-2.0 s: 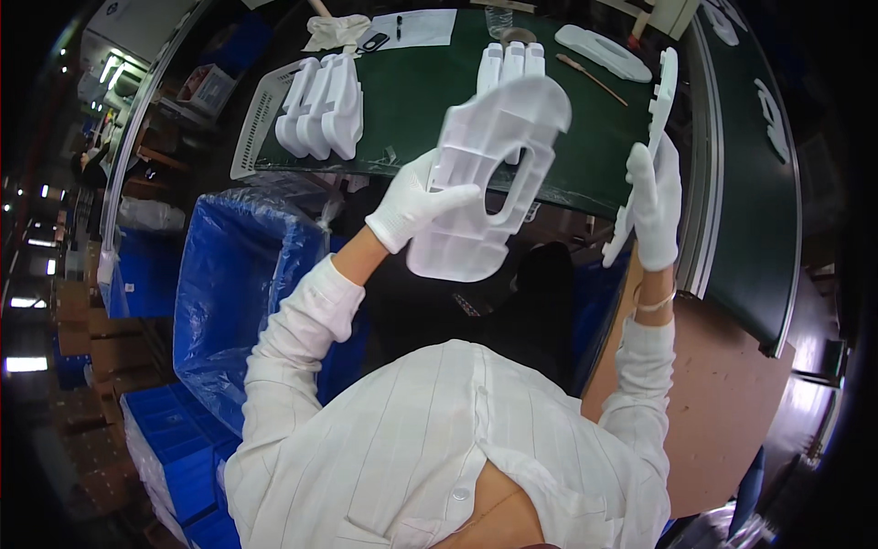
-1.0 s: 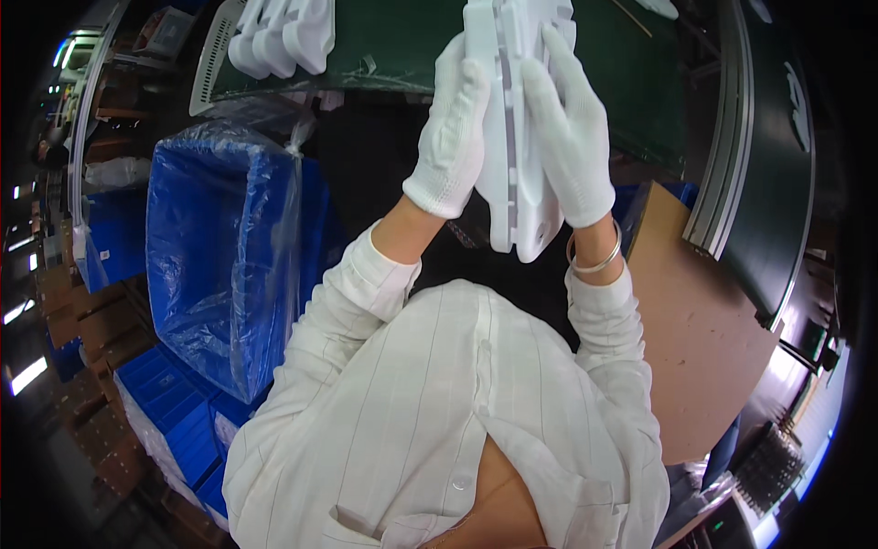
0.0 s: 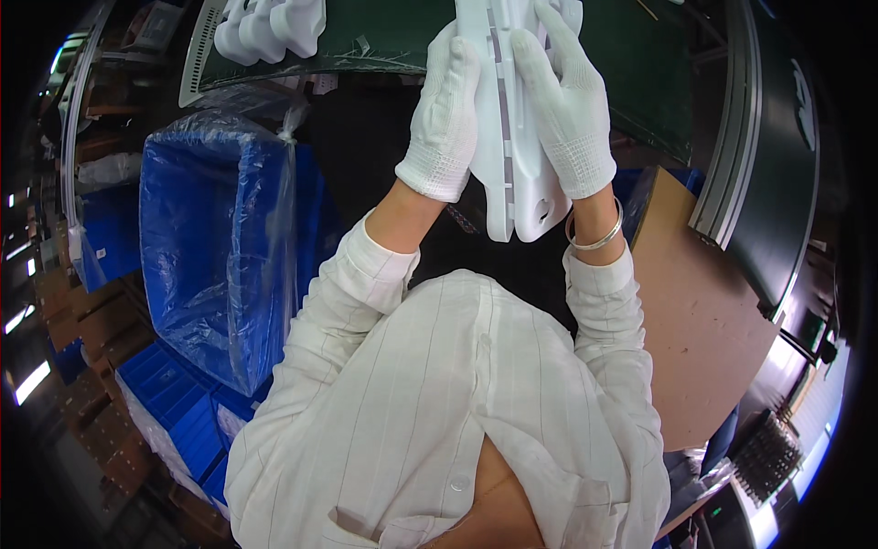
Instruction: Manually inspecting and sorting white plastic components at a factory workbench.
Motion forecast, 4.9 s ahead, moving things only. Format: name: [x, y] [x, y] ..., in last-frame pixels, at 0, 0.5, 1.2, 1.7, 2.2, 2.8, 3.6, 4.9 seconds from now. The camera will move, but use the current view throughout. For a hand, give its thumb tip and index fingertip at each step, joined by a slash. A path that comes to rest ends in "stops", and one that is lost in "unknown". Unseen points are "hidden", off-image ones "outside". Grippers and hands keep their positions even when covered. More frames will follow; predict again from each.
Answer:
white ribbed plastic shell half: [486, 110] [489, 107] [496, 127] [507, 135] [505, 137] [451, 117] [383, 106] [408, 142]
white notched plastic cover half: [530, 117] [516, 107] [508, 134] [510, 154] [509, 149] [458, 118] [399, 98] [419, 133]
left hand: [452, 42]/[475, 23] [462, 44]/[481, 22] [476, 141]/[463, 106] [494, 173]/[460, 126] [498, 157]/[450, 122] [378, 105]/[403, 81] [309, 114]/[349, 76] [410, 96]/[413, 108]
right hand: [519, 40]/outside [516, 57]/[535, 18] [566, 67]/[581, 49] [594, 67]/[566, 89] [612, 56]/[561, 92] [515, 87]/[499, 75] [435, 173]/[456, 134] [433, 189]/[458, 144]

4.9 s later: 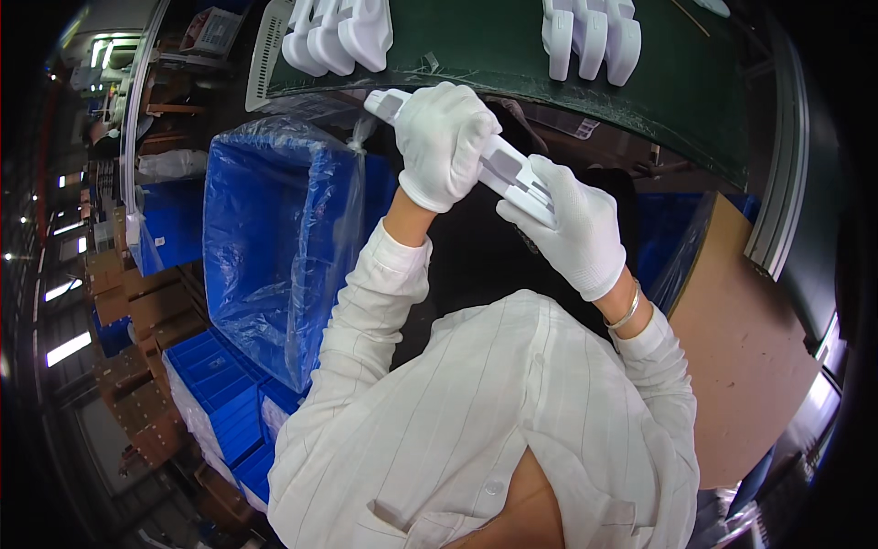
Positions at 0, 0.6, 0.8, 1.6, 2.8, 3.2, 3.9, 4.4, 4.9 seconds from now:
white ribbed plastic shell half: [480, 162] [473, 156] [473, 155] [495, 159] [512, 116] [523, 119] [517, 134] [514, 180] [513, 101]
white notched plastic cover half: [491, 154] [478, 147] [479, 147] [500, 148] [516, 114] [528, 117] [521, 134] [517, 162] [527, 94]
left hand: [483, 118]/[485, 128] [443, 103]/[467, 125] [479, 139]/[506, 142] [350, 104]/[453, 122] [443, 88]/[486, 113] [451, 90]/[495, 120] [440, 98]/[479, 134] [503, 136]/[503, 143] [424, 51]/[457, 57]
right hand: [504, 208]/[528, 166] [503, 204]/[528, 158] [510, 204]/[530, 160] [504, 194]/[521, 148] [526, 152]/[546, 143] [549, 150]/[560, 156] [590, 132]/[588, 131] [568, 171]/[570, 125] [554, 170]/[570, 138]

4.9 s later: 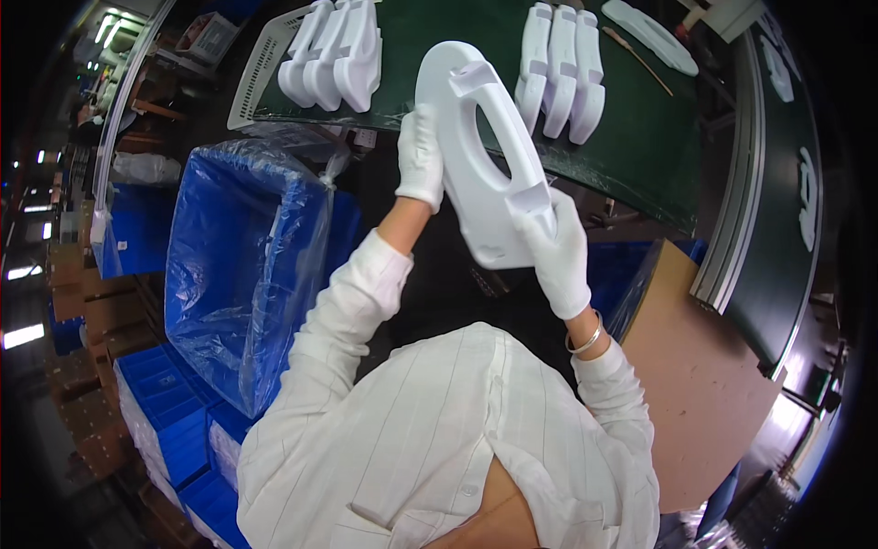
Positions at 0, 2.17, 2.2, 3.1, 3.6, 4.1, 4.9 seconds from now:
white ribbed plastic shell half: [480, 155] [421, 83] [422, 74] [364, 37] [378, 42] [375, 52] [375, 52]
white notched plastic cover half: [494, 150] [438, 78] [438, 68] [374, 34] [387, 43] [385, 52] [385, 52]
white ribbed plastic shell half: [777, 69] [777, 69] [777, 69] [777, 69] [777, 69] [777, 69] [781, 88]
white notched plastic cover half: [807, 196] [807, 196] [807, 196] [807, 196] [807, 196] [807, 196] [804, 157]
left hand: [408, 101]/[436, 108] [419, 89]/[430, 83] [421, 93]/[422, 84] [381, 66]/[370, 53] [382, 52]/[363, 49] [577, 50]/[580, 28] [603, 23]/[599, 24]
right hand: [511, 219]/[528, 191] [452, 161]/[476, 121] [447, 146]/[472, 110] [375, 91]/[398, 54] [459, 170]/[456, 158] [752, 197]/[749, 201] [785, 86]/[796, 92]

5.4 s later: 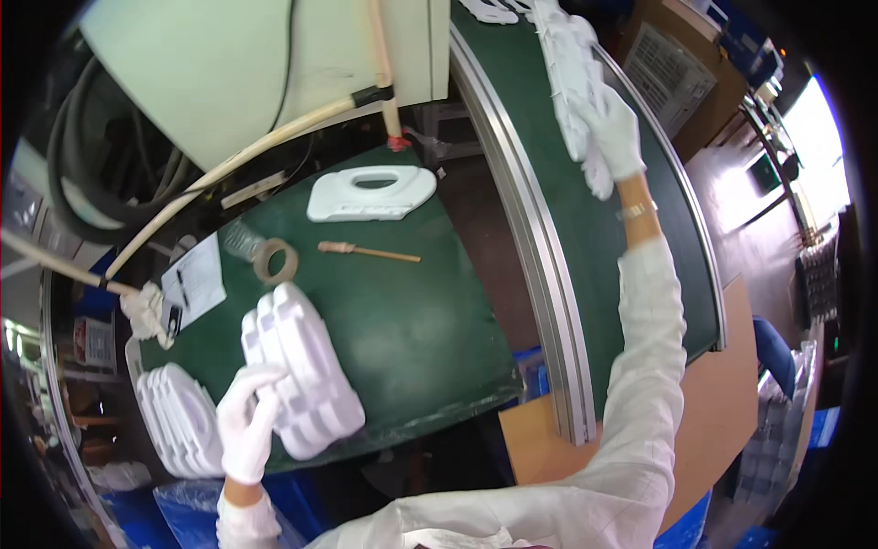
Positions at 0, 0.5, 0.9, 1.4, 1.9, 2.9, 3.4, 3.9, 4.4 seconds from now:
white ribbed plastic shell half: [568, 75] [304, 468] [266, 512] [274, 513] [275, 511] [309, 497] [284, 498] [298, 494] [297, 494]
white notched plastic cover half: [590, 124] [395, 520] [397, 497] [312, 547] [275, 519] [304, 515] [336, 493] [314, 497] [312, 497]
left hand: [279, 394]/[283, 378] [292, 508]/[279, 469] [263, 543]/[250, 504] [243, 545]/[272, 502] [285, 536]/[261, 493] [281, 516]/[294, 489] [244, 516]/[281, 485] [265, 513]/[282, 474] [266, 512]/[284, 474]
right hand: [573, 104]/[579, 87] [405, 530]/[375, 490] [412, 516]/[382, 482] outside/[283, 528] [252, 513]/[249, 488] [332, 500]/[308, 498] [327, 499]/[337, 484] [295, 493]/[327, 489] [290, 499]/[332, 488]

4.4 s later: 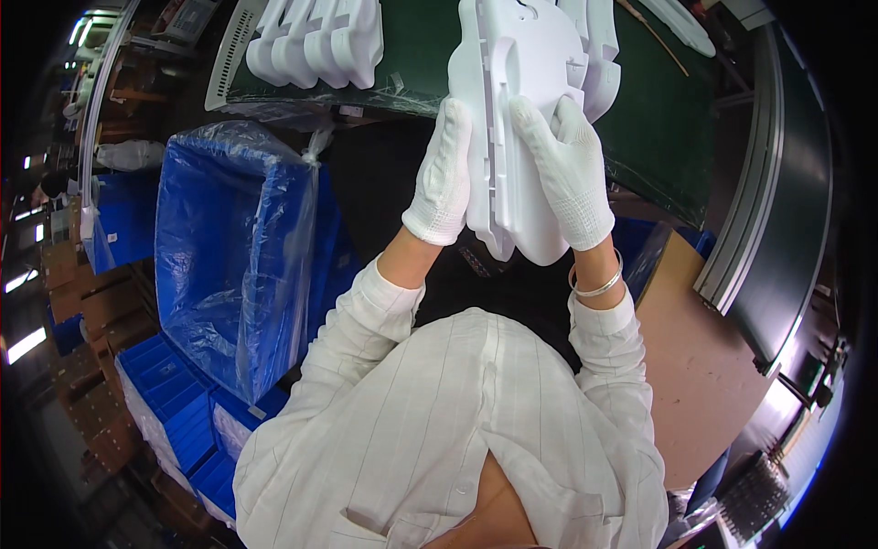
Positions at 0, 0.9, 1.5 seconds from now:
white notched plastic cover half: [535, 126] [509, 125] [503, 124]
left hand: [445, 100]/[482, 94] [437, 103]/[479, 94] [501, 133]/[479, 99]
right hand: [506, 106]/[549, 142] [481, 130]/[522, 122] [488, 141]/[508, 122]

